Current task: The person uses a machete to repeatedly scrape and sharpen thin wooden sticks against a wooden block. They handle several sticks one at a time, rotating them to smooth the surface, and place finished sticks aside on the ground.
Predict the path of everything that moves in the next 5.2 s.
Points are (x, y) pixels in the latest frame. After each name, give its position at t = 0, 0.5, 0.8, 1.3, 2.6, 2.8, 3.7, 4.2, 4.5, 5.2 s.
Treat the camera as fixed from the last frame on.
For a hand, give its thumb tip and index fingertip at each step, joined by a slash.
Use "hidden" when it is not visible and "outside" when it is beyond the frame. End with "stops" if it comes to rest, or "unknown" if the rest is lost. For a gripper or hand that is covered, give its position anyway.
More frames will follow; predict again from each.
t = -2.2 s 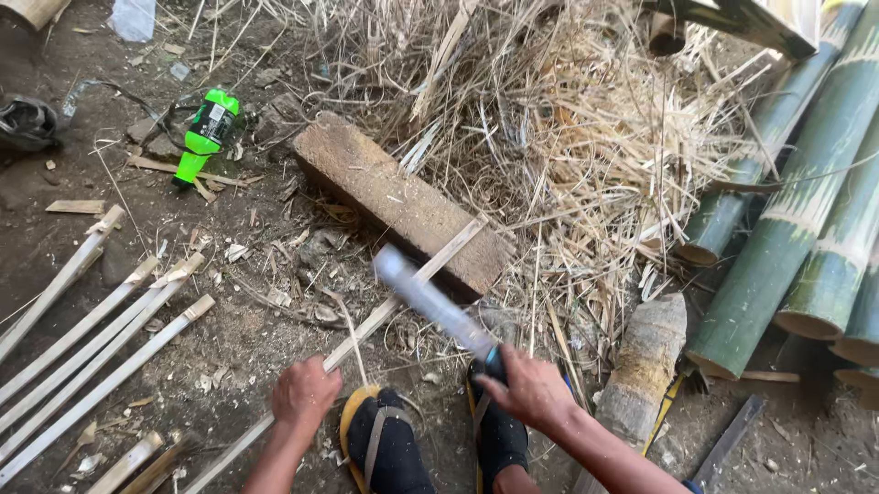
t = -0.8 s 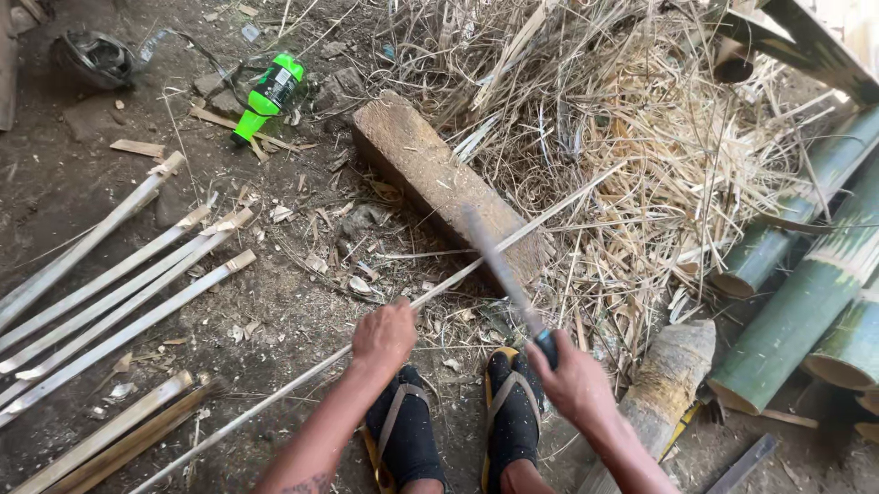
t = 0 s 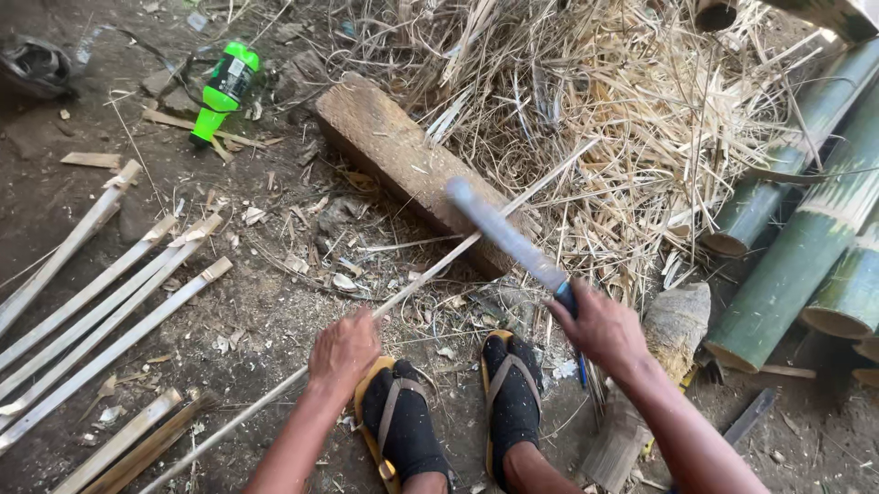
machete with dark and blue handle: (515, 247) (527, 232) (544, 220) (585, 202) (503, 234) (492, 252) (431, 306) (467, 269) (519, 234) (466, 278)
long thin bamboo strip: (378, 313) (339, 327) (333, 327) (335, 325) (363, 314) (347, 317) (403, 302) (390, 304) (378, 307) (334, 322)
left hand: (372, 318)/(365, 333) (305, 354)/(304, 358) (290, 360)/(288, 363) (285, 363)/(286, 359) (356, 326)/(348, 346) (318, 341)/(308, 366) (395, 310)/(394, 316) (386, 317)/(382, 319) (361, 322)/(356, 335) (314, 336)/(307, 361)
right hand: (536, 310)/(563, 307) (552, 296)/(575, 300) (575, 285)/(592, 292) (599, 267)/(619, 279) (523, 303)/(545, 306) (538, 307)/(552, 303) (490, 349)/(511, 333) (494, 341)/(521, 336) (531, 306)/(555, 307) (520, 333)/(541, 315)

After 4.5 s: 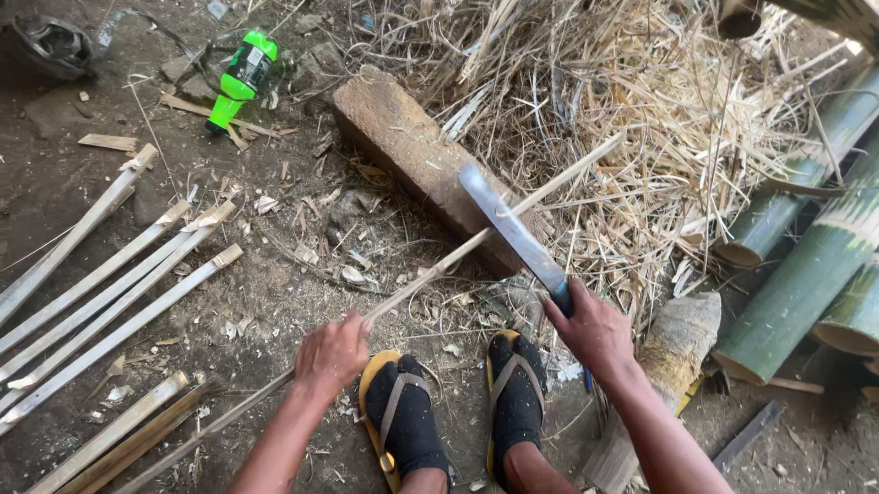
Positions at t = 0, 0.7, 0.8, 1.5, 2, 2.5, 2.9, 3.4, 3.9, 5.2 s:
machete with dark and blue handle: (519, 240) (466, 283) (496, 260) (472, 262) (439, 307) (559, 220) (453, 277) (461, 270) (445, 273) (262, 372)
long thin bamboo strip: (378, 310) (338, 323) (337, 321) (383, 298) (373, 311) (309, 331) (335, 334) (324, 335) (250, 374) outside
left hand: (361, 324)/(356, 337) (313, 337)/(306, 363) (299, 341)/(292, 357) (380, 300)/(370, 316) (349, 329)/(344, 340) (358, 314)/(350, 320) (394, 294)/(395, 298) (357, 315)/(357, 325) (334, 321)/(336, 328) (131, 487)/(127, 467)
right hand: (530, 311)/(554, 313) (518, 338)/(539, 320) (540, 318)/(559, 315) (501, 331)/(523, 327) (492, 350)/(513, 329) (564, 282)/(586, 290) (499, 339)/(520, 333) (511, 340)/(524, 332) (490, 333)/(508, 315) (330, 433)/(341, 398)

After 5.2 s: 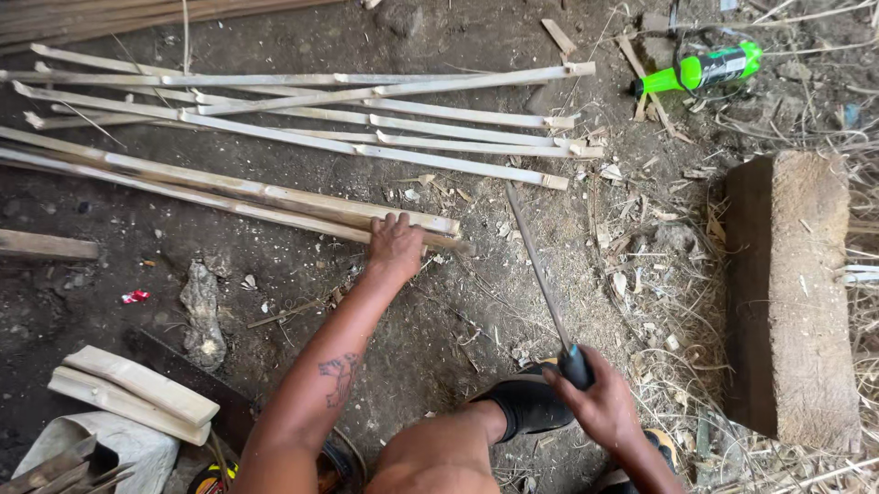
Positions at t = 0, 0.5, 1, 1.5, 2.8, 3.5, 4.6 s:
machete with dark and blue handle: (547, 288) (573, 274) (830, 337) (826, 363) (671, 351) (754, 379) (793, 407)
long thin bamboo strip: (192, 195) (762, 279) stops
long pale bamboo strip with nodes: (288, 137) (275, 140) (484, 186) (532, 238) (807, 309) (765, 306) (705, 332)
left hand: (405, 256)/(412, 243) (461, 184)/(466, 165) (648, 238)/(674, 213) (507, 223)/(507, 230) (607, 277)/(603, 281) (618, 251)/(622, 253) (648, 314)/(632, 316)
right hand: (546, 377)/(567, 364) (546, 353)/(560, 353) (675, 380)/(687, 378) (678, 401)/(696, 402) (656, 440)/(697, 429) (705, 447)/(751, 452) (768, 490)/outside

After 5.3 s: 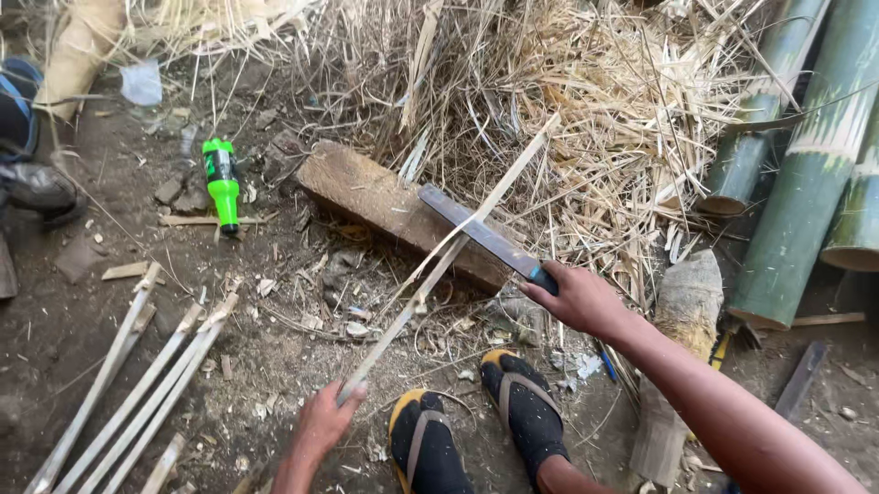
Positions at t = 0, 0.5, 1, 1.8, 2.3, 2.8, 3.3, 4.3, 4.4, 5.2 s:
machete with dark and blue handle: (489, 240) (457, 306) (488, 229) (581, 210) (503, 291) (502, 281) (530, 291) (528, 291) (535, 276) (526, 276)
long pale bamboo strip with nodes: (419, 299) (413, 301) (397, 313) (336, 306) (285, 323) (285, 323) (285, 323) (285, 323) (285, 323) (465, 235)
thin bamboo sliver: (419, 270) (457, 304) (416, 285) (351, 255) (447, 289) (460, 295) (455, 277) (463, 193) stops
left hand: (365, 385)/(351, 399) (380, 340)/(381, 337) (338, 389)/(340, 377) (308, 336)/(308, 340) (356, 390)/(342, 363) (407, 336)/(419, 323) (462, 293)/(464, 278) (404, 294)/(417, 286) (327, 353)/(296, 321) (347, 361)/(343, 356)
right hand: (526, 285)/(548, 281) (517, 335)/(529, 314) (536, 283)/(552, 282) (568, 280)/(584, 278) (509, 358)/(515, 345) (514, 353)/(522, 350) (515, 358)/(521, 354) (513, 353)/(520, 357) (516, 350)/(522, 353) (515, 345)/(522, 346)

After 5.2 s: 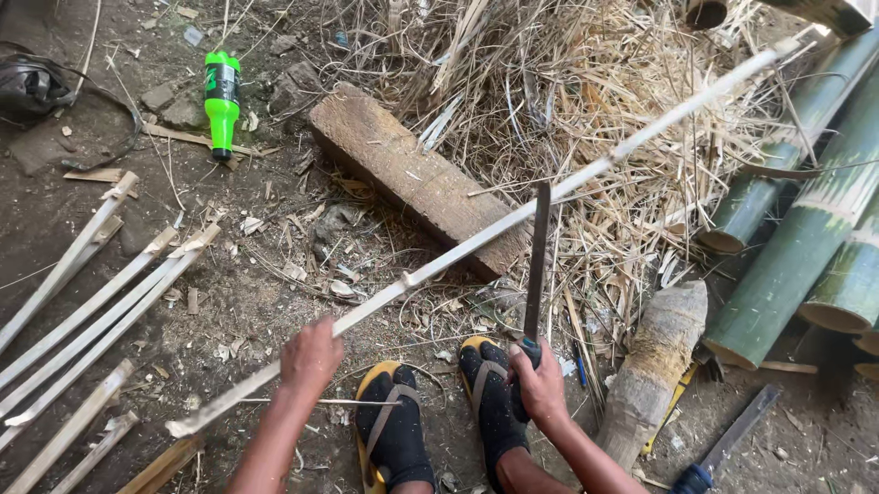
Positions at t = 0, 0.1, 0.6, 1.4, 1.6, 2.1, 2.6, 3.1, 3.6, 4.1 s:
machete with dark and blue handle: (536, 281) (526, 287) (506, 294) (475, 271) (462, 281) (446, 290) (547, 265) (528, 243) (520, 256) (571, 249)
long pale bamboo strip with nodes: (494, 231) (468, 236) (531, 185) (537, 170) (535, 175) (556, 167) (532, 171) (532, 171) (532, 171) (514, 200)
thin bamboo sliver: (323, 402) (371, 389) (400, 406) (276, 209) (236, 215) (348, 153) (505, 257) (500, 269) hidden hidden
left hand: (337, 334)/(333, 328) (371, 316)/(367, 305) (360, 339)/(377, 298) (322, 260)/(338, 259) (306, 261)/(328, 262) (369, 263)/(395, 273) (481, 299)/(483, 290) (486, 297)/(484, 280) (503, 288)/(507, 290) (418, 291)/(411, 281)
right hand: (512, 348)/(518, 350) (509, 350)/(522, 350) (510, 359)/(520, 341) (473, 322)/(473, 321) (466, 341)/(466, 339) (459, 349)/(459, 345) (527, 338)/(546, 328) (515, 319)/(535, 307) (513, 335)/(527, 328) (538, 326)/(557, 311)

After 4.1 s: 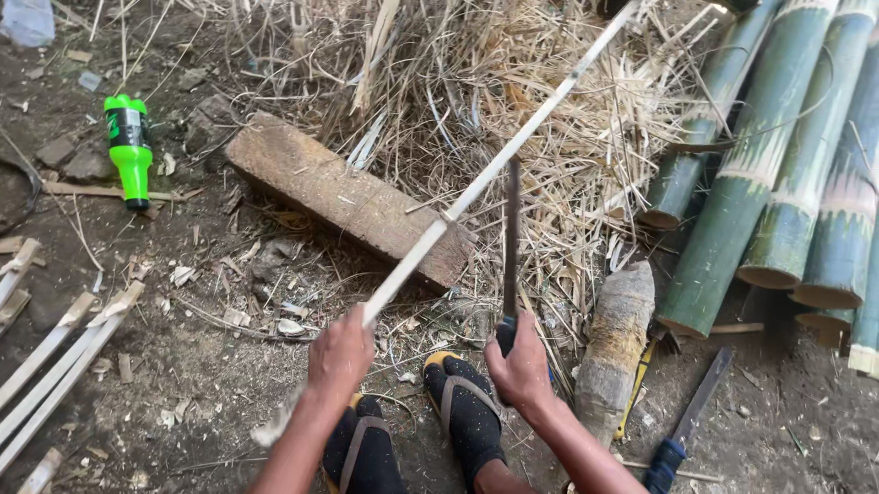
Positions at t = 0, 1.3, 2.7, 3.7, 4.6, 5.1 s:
machete with dark and blue handle: (511, 258) (400, 347) (419, 285) (459, 244) (421, 279) (453, 248)
long pale bamboo strip with nodes: (450, 217) (450, 251) (429, 250) (376, 296) stops
left hand: (366, 324)/(358, 314) (320, 387)/(314, 393) (310, 373)/(301, 360) (272, 392)/(270, 389) (278, 396)/(276, 402) (263, 422)/(258, 430)
right hand: (490, 341)/(507, 321) (466, 359)/(487, 347) (454, 362)/(479, 349) (485, 292)/(507, 295) (454, 338)/(481, 329) (486, 292)/(511, 299)

